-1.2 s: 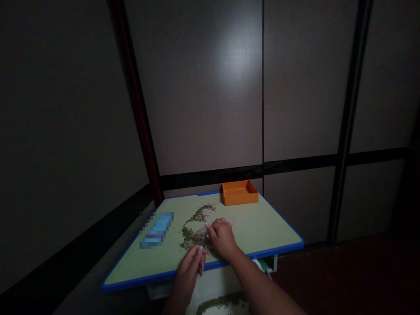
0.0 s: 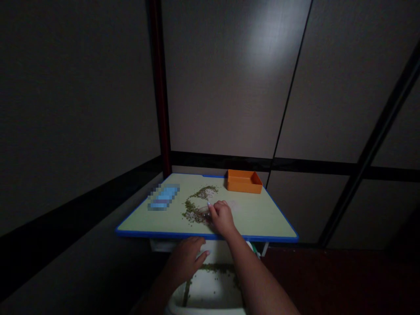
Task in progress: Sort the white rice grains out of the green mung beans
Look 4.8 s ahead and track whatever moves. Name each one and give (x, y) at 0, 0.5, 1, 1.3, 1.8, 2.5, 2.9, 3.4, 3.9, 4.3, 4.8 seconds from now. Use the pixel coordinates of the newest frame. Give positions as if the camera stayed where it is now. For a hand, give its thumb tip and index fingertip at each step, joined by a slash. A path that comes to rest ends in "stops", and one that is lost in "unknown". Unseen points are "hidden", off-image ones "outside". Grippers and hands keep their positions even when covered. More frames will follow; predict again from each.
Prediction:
clear pink plastic set square: (205, 213) (205, 212) (205, 214) (204, 214) (204, 213) (204, 212) (206, 211) (230, 208) (229, 208) (211, 212) (220, 204)
left hand: (209, 251)/(208, 248) (177, 244)/(173, 249) (174, 258)/(173, 268) (159, 254)/(163, 270) (197, 262)/(190, 279) (199, 250)/(195, 230) (199, 249)/(195, 232) (201, 251)/(196, 231) (200, 256)/(195, 230) (203, 257)/(197, 230) (203, 258)/(197, 231)
right hand: (210, 204)/(211, 215) (209, 205)/(211, 215) (208, 206)/(211, 217) (209, 205)/(211, 216) (209, 206)/(212, 217) (209, 205)/(212, 217) (211, 203)/(214, 214) (234, 200)/(237, 207) (235, 202)/(235, 209) (215, 207)/(217, 215) (226, 198)/(227, 210)

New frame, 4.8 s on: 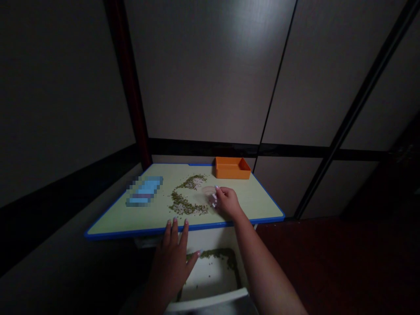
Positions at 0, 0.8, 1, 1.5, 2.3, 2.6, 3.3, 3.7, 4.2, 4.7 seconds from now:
clear pink plastic set square: (210, 193) (222, 191) (220, 190) (206, 198) (245, 180) (228, 183) (225, 188) (217, 195) (215, 199) (211, 200)
right hand: (216, 187)/(218, 199) (227, 184)/(229, 181) (223, 185)/(225, 181) (207, 193)/(211, 189) (248, 178)/(243, 182) (230, 181)/(232, 184) (228, 182)/(228, 189) (218, 190)/(219, 191) (215, 194)/(216, 195) (212, 196)/(213, 197)

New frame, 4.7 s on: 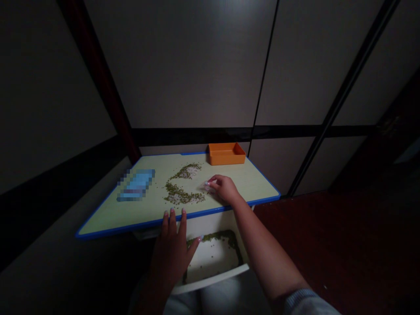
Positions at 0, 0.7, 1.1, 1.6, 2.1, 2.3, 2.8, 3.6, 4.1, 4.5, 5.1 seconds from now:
clear pink plastic set square: (207, 187) (204, 191) (214, 188) (222, 186) (208, 186) (217, 183) (211, 185) (217, 191) (217, 189) (221, 183) (224, 187)
right hand: (208, 184)/(208, 184) (207, 187)/(206, 186) (214, 184)/(215, 184) (221, 184)/(225, 185) (208, 183)/(210, 183) (216, 178)/(218, 181) (211, 180)/(213, 184) (215, 187)/(223, 193) (215, 183)/(223, 189) (222, 177)/(229, 185) (222, 182)/(232, 188)

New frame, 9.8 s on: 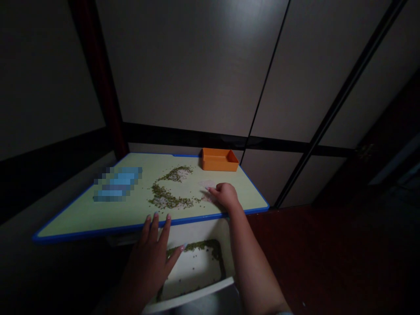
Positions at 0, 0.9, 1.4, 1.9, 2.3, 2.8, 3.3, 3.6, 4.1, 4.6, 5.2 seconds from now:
clear pink plastic set square: (208, 195) (210, 195) (210, 193) (206, 195) (211, 191) (208, 191) (208, 192) (212, 188) (210, 190) (210, 188) (210, 186)
right hand: (208, 188)/(216, 196) (211, 187)/(218, 195) (210, 186)/(217, 194) (207, 189)/(215, 196) (209, 184)/(216, 191) (207, 185)/(214, 192) (207, 186)/(214, 194) (211, 181)/(218, 189) (212, 186)/(216, 190) (211, 186)/(213, 187) (214, 183)/(214, 184)

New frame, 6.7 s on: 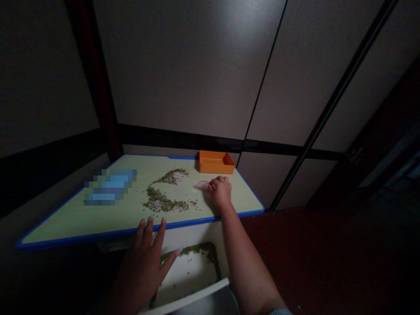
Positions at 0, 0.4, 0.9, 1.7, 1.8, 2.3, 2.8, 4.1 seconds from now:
clear pink plastic set square: (203, 186) (204, 189) (203, 193) (205, 198) (205, 196) (204, 199) (203, 198) (199, 211)
right hand: (207, 185)/(209, 186) (214, 181)/(213, 188) (208, 189)/(207, 192) (209, 193)/(209, 200) (211, 190)/(210, 197) (208, 194)/(209, 201) (207, 195)/(208, 201) (201, 204)/(204, 208)

